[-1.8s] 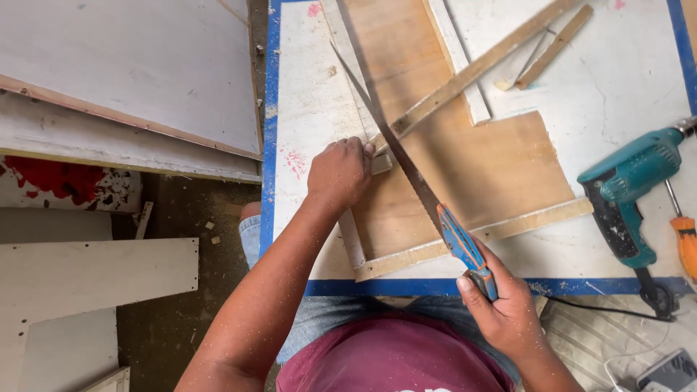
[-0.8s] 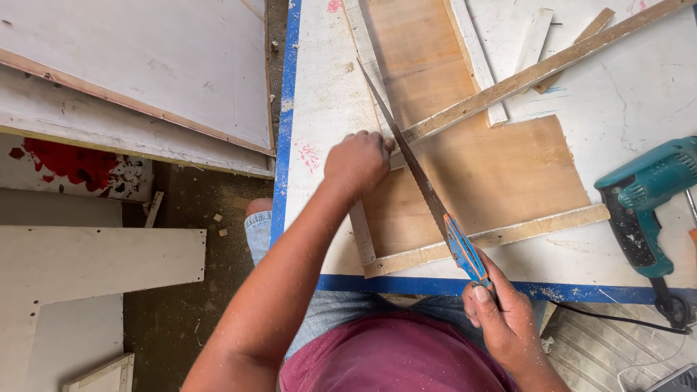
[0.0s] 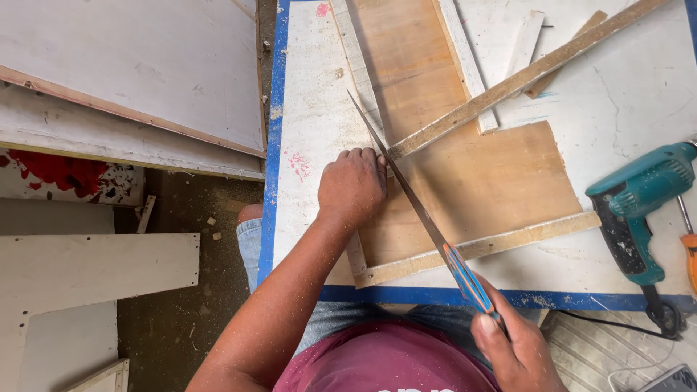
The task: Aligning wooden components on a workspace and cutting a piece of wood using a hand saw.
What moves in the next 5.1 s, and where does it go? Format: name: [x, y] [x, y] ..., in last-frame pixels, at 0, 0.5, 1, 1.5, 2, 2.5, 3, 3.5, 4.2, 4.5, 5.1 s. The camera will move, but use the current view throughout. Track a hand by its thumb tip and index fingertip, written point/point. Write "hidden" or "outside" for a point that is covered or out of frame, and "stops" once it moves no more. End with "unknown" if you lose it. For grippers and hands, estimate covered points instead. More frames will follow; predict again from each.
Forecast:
hand saw with blue and orange handle: [425, 219] [427, 220] [426, 218] [416, 201] [381, 136] [381, 139] [413, 193] [369, 127] [372, 129] [370, 128] [407, 177]
left hand: [383, 159]/[370, 167] [382, 160]/[370, 167] [382, 160]/[371, 167] [381, 160]/[371, 167] [381, 162]/[370, 164] [380, 162]/[370, 165] [381, 159]/[370, 167] [383, 161]/[373, 168] [381, 165]/[371, 163] [375, 169]/[368, 162] [374, 173]/[372, 167]
right hand: [483, 313]/[467, 271] [485, 312]/[468, 272] [480, 307]/[461, 265] [471, 292]/[455, 259] [434, 221]/[420, 197] [440, 228]/[425, 201] [477, 284]/[459, 250] [421, 216]/[417, 192] [422, 218]/[422, 191] [418, 216]/[423, 172] [458, 255]/[461, 226]

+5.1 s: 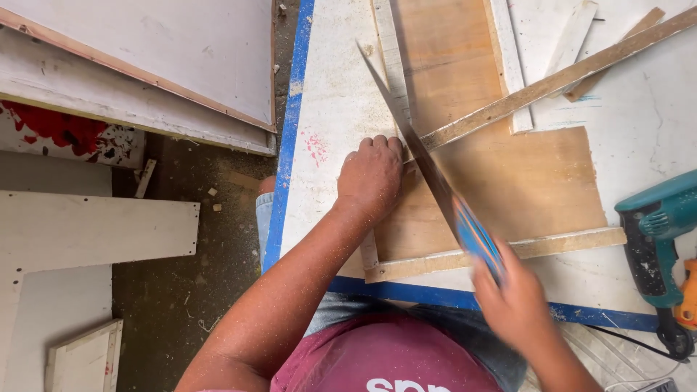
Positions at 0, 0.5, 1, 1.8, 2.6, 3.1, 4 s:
hand saw with blue and orange handle: [431, 172] [479, 260] [432, 179] [464, 251] [459, 233] [406, 123] [458, 240]
long thin wooden strip: [576, 72] [576, 75] [573, 72] [579, 71] [606, 66] [603, 78] [593, 76]
left hand: [394, 162]/[392, 156] [390, 163]/[393, 158] [401, 162]/[392, 154] [410, 165]/[393, 154] [394, 164]/[390, 154] [403, 165]/[395, 154] [405, 166]/[391, 158]
right hand: [477, 261]/[482, 230] [522, 353]/[528, 317] [480, 285]/[479, 254] [511, 351]/[516, 311] [493, 326]/[498, 288] [440, 211]/[450, 166] [504, 341]/[504, 308]

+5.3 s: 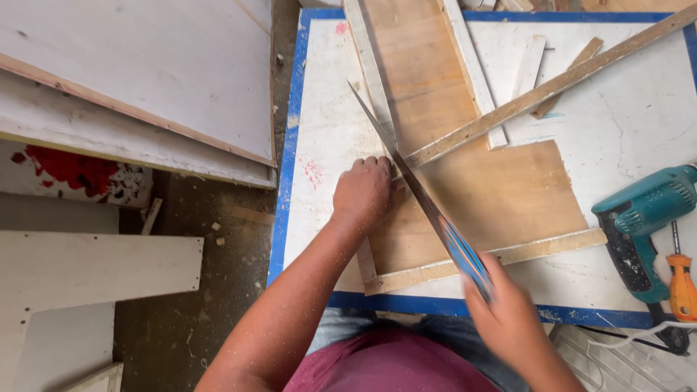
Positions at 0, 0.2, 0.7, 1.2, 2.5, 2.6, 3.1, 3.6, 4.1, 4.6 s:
hand saw with blue and orange handle: [420, 194] [476, 283] [425, 204] [390, 139] [390, 142] [388, 139] [428, 203] [480, 282] [403, 174] [390, 140]
right hand: [469, 285]/[466, 257] [527, 361]/[532, 338] [477, 300]/[474, 270] [433, 226]/[430, 201] [435, 232]/[432, 206] [430, 222]/[428, 200] [474, 288]/[474, 268] [529, 366]/[527, 342] [452, 258]/[448, 237] [432, 224]/[431, 200]

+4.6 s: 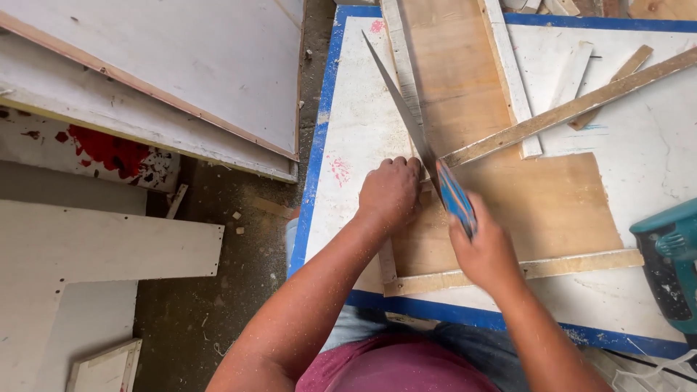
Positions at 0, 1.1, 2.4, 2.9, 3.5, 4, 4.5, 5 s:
hand saw with blue and orange handle: [420, 142] [485, 274] [476, 252] [421, 155] [418, 149] [466, 242] [478, 275] [418, 151]
right hand: [458, 230]/[458, 205] [536, 330]/[524, 335] [514, 344]/[527, 307] [463, 246]/[467, 210] [452, 230]/[459, 195] [508, 340]/[518, 305] [525, 376]/[527, 334] [454, 237]/[460, 200]

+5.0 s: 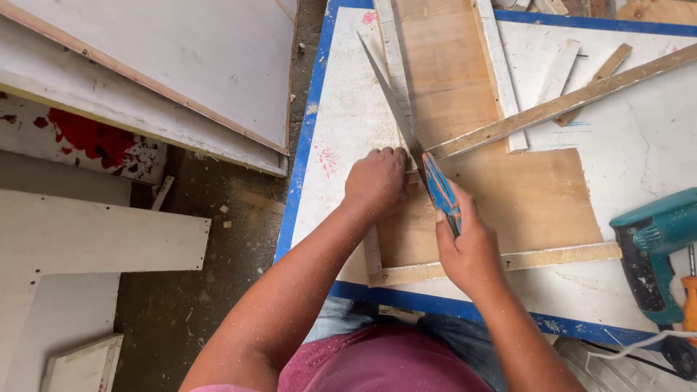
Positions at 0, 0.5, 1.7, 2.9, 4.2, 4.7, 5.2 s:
hand saw with blue and orange handle: [409, 137] [457, 224] [471, 261] [406, 138] [398, 123] [393, 129] [469, 257]
long thin wooden strip: [573, 100] [570, 98] [564, 103] [572, 105] [592, 96] [581, 86] [578, 78]
right hand: [442, 223]/[449, 187] [499, 316]/[510, 288] [512, 342]/[516, 314] [443, 222]/[446, 184] [437, 200]/[429, 166] [433, 199]/[423, 162] [522, 347]/[519, 310]

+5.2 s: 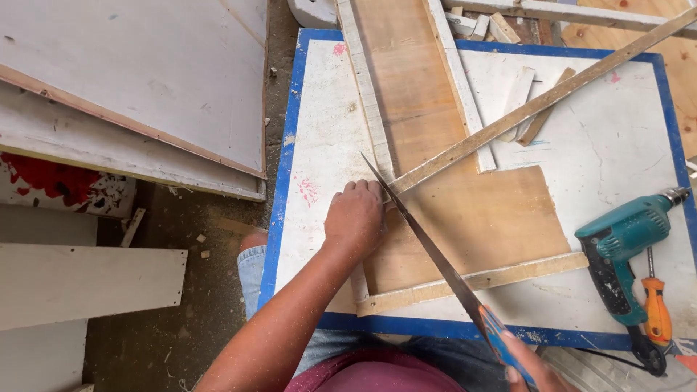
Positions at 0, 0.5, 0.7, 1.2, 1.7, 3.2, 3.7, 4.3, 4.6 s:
hand saw with blue and orange handle: [452, 277] [385, 186] [439, 269] [384, 185] [424, 250] stops
left hand: [371, 214]/[373, 203] [374, 214]/[370, 202] [375, 206]/[371, 204] [384, 206]/[370, 197] [371, 210]/[369, 201] stops
right hand: [508, 363]/[502, 326] [432, 267]/[423, 227] [496, 359]/[490, 317] [428, 260]/[418, 218] [469, 339]/[468, 306] stops

